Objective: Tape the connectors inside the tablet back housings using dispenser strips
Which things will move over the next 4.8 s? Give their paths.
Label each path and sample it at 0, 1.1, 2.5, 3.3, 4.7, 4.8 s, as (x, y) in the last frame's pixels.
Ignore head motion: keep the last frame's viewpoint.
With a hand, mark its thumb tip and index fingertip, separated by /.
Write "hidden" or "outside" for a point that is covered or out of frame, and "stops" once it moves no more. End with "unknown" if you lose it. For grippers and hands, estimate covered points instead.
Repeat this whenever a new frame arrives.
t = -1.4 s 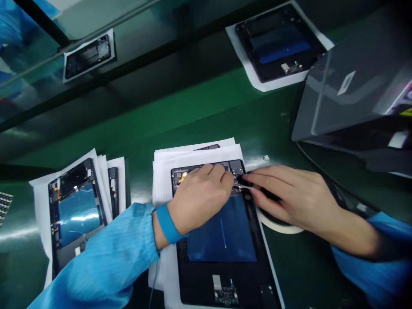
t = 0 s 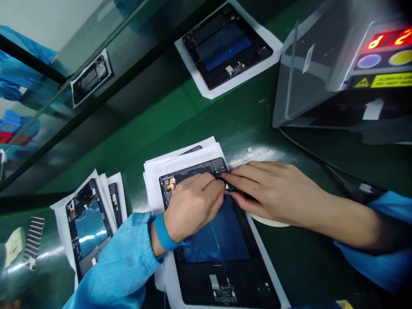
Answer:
black tablet housing on white sheet: (216, 236) (216, 236) (216, 236) (216, 236) (208, 239) (208, 240)
small white tape strip: (228, 191) (229, 195) (235, 178) hidden (112, 194) (112, 194)
small white tape strip: hidden hidden hidden hidden (202, 219) (191, 214)
left hand: (224, 188)/(223, 190) (225, 190)/(225, 196) (218, 186)/(218, 193) (219, 187)/(217, 194) (170, 211)/(169, 191) (171, 212)/(170, 190)
right hand: (232, 190)/(224, 177) (235, 193)/(226, 181) (228, 181)/(224, 173) (227, 186)/(227, 185) (203, 214)/(198, 210) (203, 214)/(198, 210)

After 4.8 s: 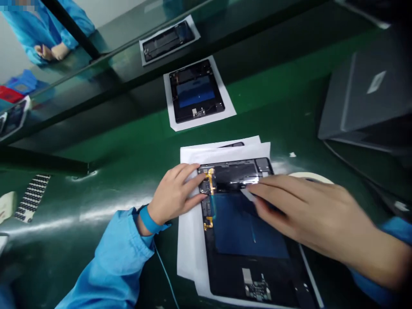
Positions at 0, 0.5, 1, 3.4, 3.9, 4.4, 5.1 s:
black tablet housing on white sheet: (250, 227) (128, 202) stops
black tablet housing on white sheet: (196, 91) (196, 91) (196, 91) (245, 218) (240, 219) (236, 221) (238, 232)
small white tape strip: (248, 194) (215, 170) (207, 172) (96, 191) hidden hidden hidden
small white tape strip: hidden hidden hidden hidden outside (410, 143) (276, 179)
left hand: (207, 196)/(205, 175) (212, 200)/(210, 179) (208, 194)/(207, 173) outside/(238, 294) unknown
right hand: (259, 197)/(251, 193) (222, 172)/(219, 169) (217, 173)/(215, 171) unknown

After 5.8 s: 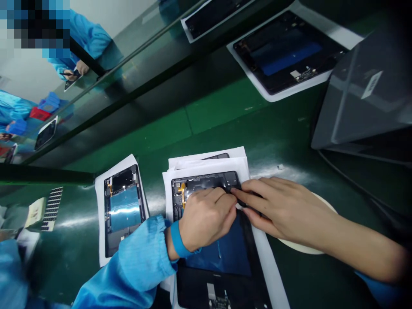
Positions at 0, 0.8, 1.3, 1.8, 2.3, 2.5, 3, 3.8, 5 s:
small white tape strip: (239, 206) (239, 212) (239, 212) (240, 213) (241, 209) (239, 199) (236, 190) (235, 190) hidden
right hand: (244, 205)/(233, 192) (245, 209)/(235, 197) (246, 209)/(236, 198) (247, 211)/(236, 200) (248, 206)/(240, 200) (247, 198)/(239, 193) (243, 190)/(239, 187) (241, 190)/(239, 190) (238, 192)/(238, 192)

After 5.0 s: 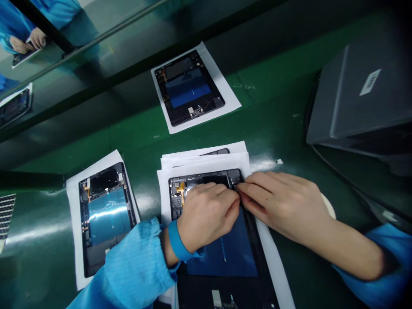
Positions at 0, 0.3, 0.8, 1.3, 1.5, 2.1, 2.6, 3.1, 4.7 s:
left hand: (236, 197)/(234, 205) (236, 199)/(232, 207) (235, 197)/(233, 204) (236, 196)/(234, 204) (241, 201)/(234, 206) (232, 191)/(230, 197) (233, 191)/(231, 199) (231, 191)/(231, 199) (164, 219)/(164, 224)
right hand: (242, 190)/(240, 190) (244, 193)/(243, 197) (248, 197)/(239, 193) (249, 202)/(237, 188) (252, 210)/(241, 197) (249, 206)/(241, 193) (251, 205)/(243, 197) (252, 206)/(243, 201) (305, 291)/(291, 271)

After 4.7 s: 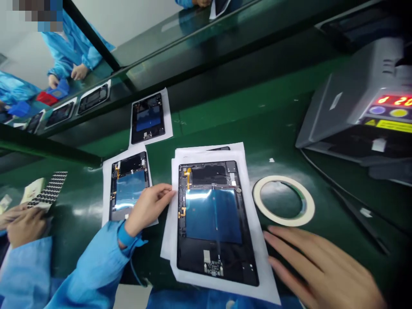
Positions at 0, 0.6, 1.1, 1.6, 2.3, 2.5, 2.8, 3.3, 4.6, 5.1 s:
black tablet housing on white sheet: (213, 218) (213, 218) (213, 218) (213, 218) (213, 218) (213, 218) (213, 218) (217, 224) (198, 226) (126, 194)
black tablet housing on white sheet: (147, 118) (147, 118) (147, 118) (147, 118) (147, 118) (147, 118) (147, 118) (147, 118) (147, 118) (108, 136)
small white tape strip: hidden outside (267, 175) (204, 171) (202, 173) (168, 168) (123, 162) stops
left hand: (175, 190)/(174, 197) (184, 184)/(177, 193) (196, 196)/(194, 179) (199, 197)/(197, 176) (197, 193)/(192, 177) (181, 176)/(179, 175) (177, 174)/(179, 178) (177, 171)/(176, 175) (168, 190)/(173, 191) (119, 157)/(113, 155)
right hand: (277, 254)/(268, 237) outside unknown

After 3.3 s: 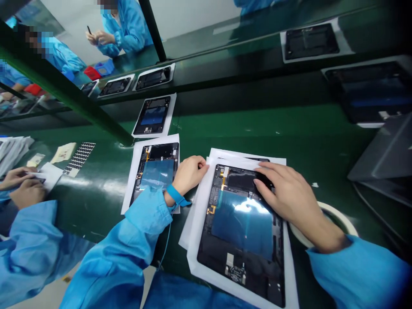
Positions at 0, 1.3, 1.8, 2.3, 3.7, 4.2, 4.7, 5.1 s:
black tablet housing on white sheet: (242, 227) (223, 224) (152, 174) stops
black tablet housing on white sheet: (153, 115) (153, 115) (136, 117) hidden (241, 216) (252, 225) (248, 223) (248, 223)
small white tape strip: hidden hidden hidden hidden outside (303, 206) (227, 174) (224, 174)
left hand: (207, 166)/(204, 169) (201, 181)/(201, 183) (150, 138)/(144, 135) unknown
right hand: (256, 180)/(253, 171) (236, 169)/(237, 166) unknown

